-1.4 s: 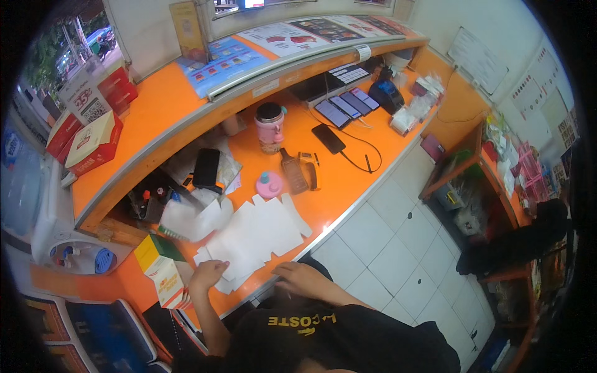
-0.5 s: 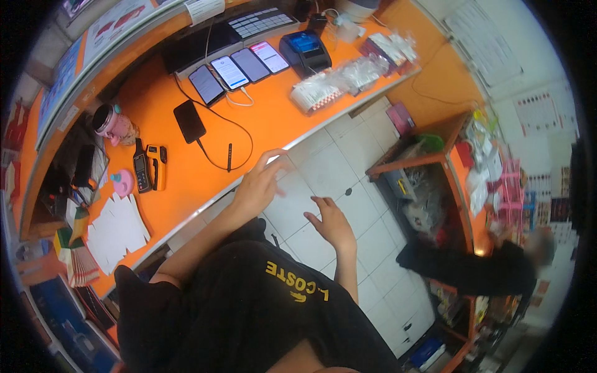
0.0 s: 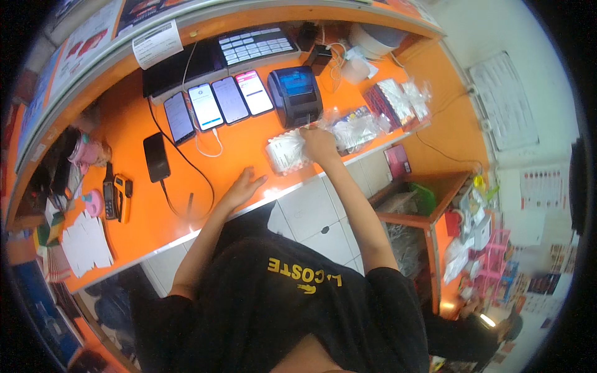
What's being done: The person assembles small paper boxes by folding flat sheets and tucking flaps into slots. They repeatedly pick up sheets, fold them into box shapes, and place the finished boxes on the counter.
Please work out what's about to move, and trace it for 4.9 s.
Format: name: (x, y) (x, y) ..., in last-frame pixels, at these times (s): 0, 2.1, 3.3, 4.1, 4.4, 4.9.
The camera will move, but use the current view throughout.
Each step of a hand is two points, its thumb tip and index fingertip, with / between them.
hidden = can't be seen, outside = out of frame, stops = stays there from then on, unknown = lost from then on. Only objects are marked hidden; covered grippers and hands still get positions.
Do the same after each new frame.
bagged purple and pink boxes: (390, 104) (390, 104) (389, 126) (453, 40) outside outside
bagged red-checkered box: (289, 151) (270, 165) (242, 179) (260, 165) stops
left hand: (265, 177)/(257, 168) (230, 155)/(234, 156) (207, 161)/(207, 165) (223, 157)/(225, 158) (224, 161)/(229, 161) (237, 167)/(224, 161)
right hand: (307, 140)/(306, 131) (374, 138)/(367, 141) (406, 141)/(403, 136) (484, 4)/(489, 6) outside outside

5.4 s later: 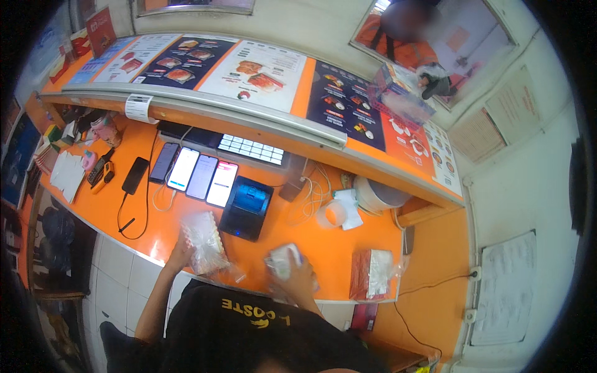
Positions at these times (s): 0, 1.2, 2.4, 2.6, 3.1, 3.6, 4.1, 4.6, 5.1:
printed folding paper box: hidden hidden (25, 203) (20, 218) (17, 236) (21, 236) (17, 237) hidden hidden
left hand: (193, 249)/(181, 222) (156, 303)/(155, 297) (22, 209)/(23, 200) (17, 218)/(18, 216) unknown
right hand: (273, 274)/(292, 249) (85, 251)/(80, 242) (24, 187)/(22, 186) unknown

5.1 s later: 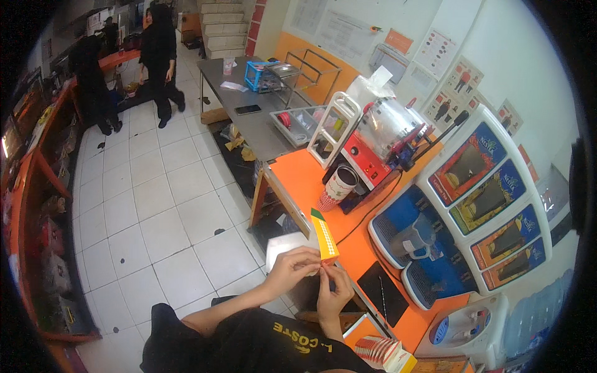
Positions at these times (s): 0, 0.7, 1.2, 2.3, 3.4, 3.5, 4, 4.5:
printed folding paper box: (306, 248) (300, 273) (301, 253) (302, 286) (305, 290) (304, 289) (284, 279) (299, 290)
left hand: (316, 267)/(319, 259) (293, 268)/(295, 260) (285, 263)/(281, 258) (288, 294)/(299, 282) (303, 258)/(304, 242) (305, 259)/(310, 253) (287, 241)/(282, 256) (311, 264)/(311, 259)
right hand: (324, 271)/(325, 266) (308, 278)/(312, 269) (293, 273)/(294, 267) (298, 290)/(303, 280) (330, 277)/(328, 269) (326, 279)/(324, 270) (289, 276)/(292, 274) (313, 283)/(306, 279)

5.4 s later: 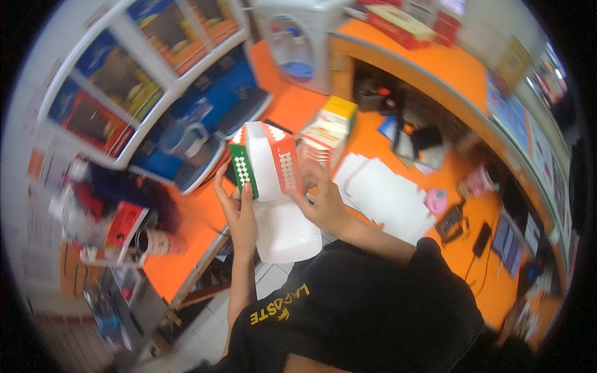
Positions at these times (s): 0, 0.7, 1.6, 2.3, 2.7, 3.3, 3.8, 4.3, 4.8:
printed folding paper box: (268, 182) (410, 228) (406, 170) (331, 118) (332, 124) (333, 117) stops
printed folding paper box: hidden hidden hidden (388, 193) (388, 193) (379, 193) (381, 198) (393, 169) (410, 141)
left hand: (246, 186)/(229, 167) (385, 206)/(391, 169) (368, 163)/(369, 145) (308, 145)/(312, 133) (307, 161)/(312, 139) (313, 140)/(316, 128) (348, 146)/(359, 137) (387, 152)/(410, 143) (378, 152)/(398, 155)
right hand: (283, 189)/(291, 161) (409, 224)/(412, 219) (385, 196)/(432, 182) (335, 111)/(351, 103) (334, 121)/(348, 114) (399, 203)/(424, 217) (407, 214)/(431, 218) (399, 177)/(410, 174) (393, 174)/(401, 175)

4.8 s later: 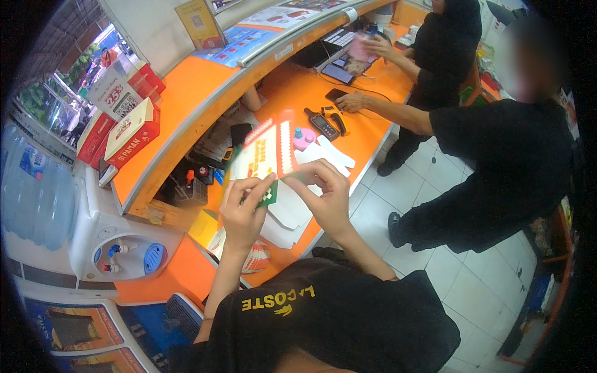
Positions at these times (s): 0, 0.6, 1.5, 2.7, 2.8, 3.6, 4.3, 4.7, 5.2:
printed folding paper box: (266, 160) (313, 187) (297, 203) (220, 191) (220, 187) (219, 186) (229, 184) (222, 215) (228, 222)
left hand: (263, 195)/(272, 176) (259, 191)/(251, 183) (262, 201)/(257, 182) (263, 198)/(256, 177) (264, 198)/(257, 176) (248, 195)/(246, 174) (253, 201)/(243, 187) (261, 208)/(244, 191) (262, 215)/(255, 195)
right hand: (290, 184)/(292, 174) (278, 203)/(272, 193) (262, 212)/(258, 188) (270, 196)/(270, 191) (273, 194)/(273, 189) (263, 210)/(257, 191) (280, 206)/(272, 194) (275, 201)/(274, 193) (276, 199)/(276, 192)

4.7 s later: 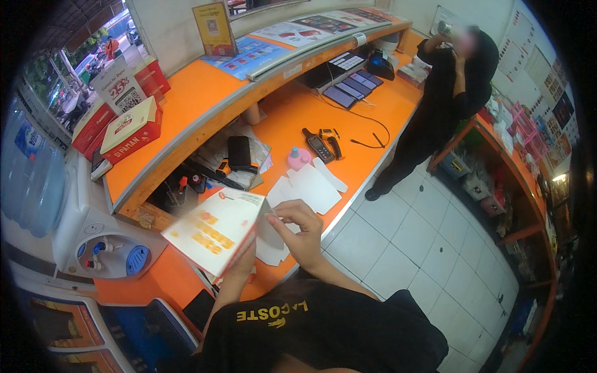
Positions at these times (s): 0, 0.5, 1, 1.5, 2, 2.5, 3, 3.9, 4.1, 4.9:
printed folding paper box: (219, 229) (226, 236) (229, 235) (217, 231) (277, 200) (289, 198) (304, 215) (304, 213) (280, 188) (270, 210)
left hand: (255, 225)/(240, 206) (255, 231)/(250, 211) (249, 227)/(255, 211) (252, 226)/(250, 209) (247, 221)/(229, 204) (252, 227)/(258, 208) (257, 227)/(253, 215) (267, 233)/(264, 208) (250, 222)/(245, 199) (238, 220)/(253, 213)
right hand: (271, 220)/(272, 212) (273, 218)/(273, 211) (274, 219)/(274, 214) (270, 224)/(266, 215) (294, 202)/(297, 192) (281, 208)/(281, 199) (273, 226)/(280, 211) (266, 241)/(272, 212) (263, 251)/(255, 220) (270, 237)/(271, 219)

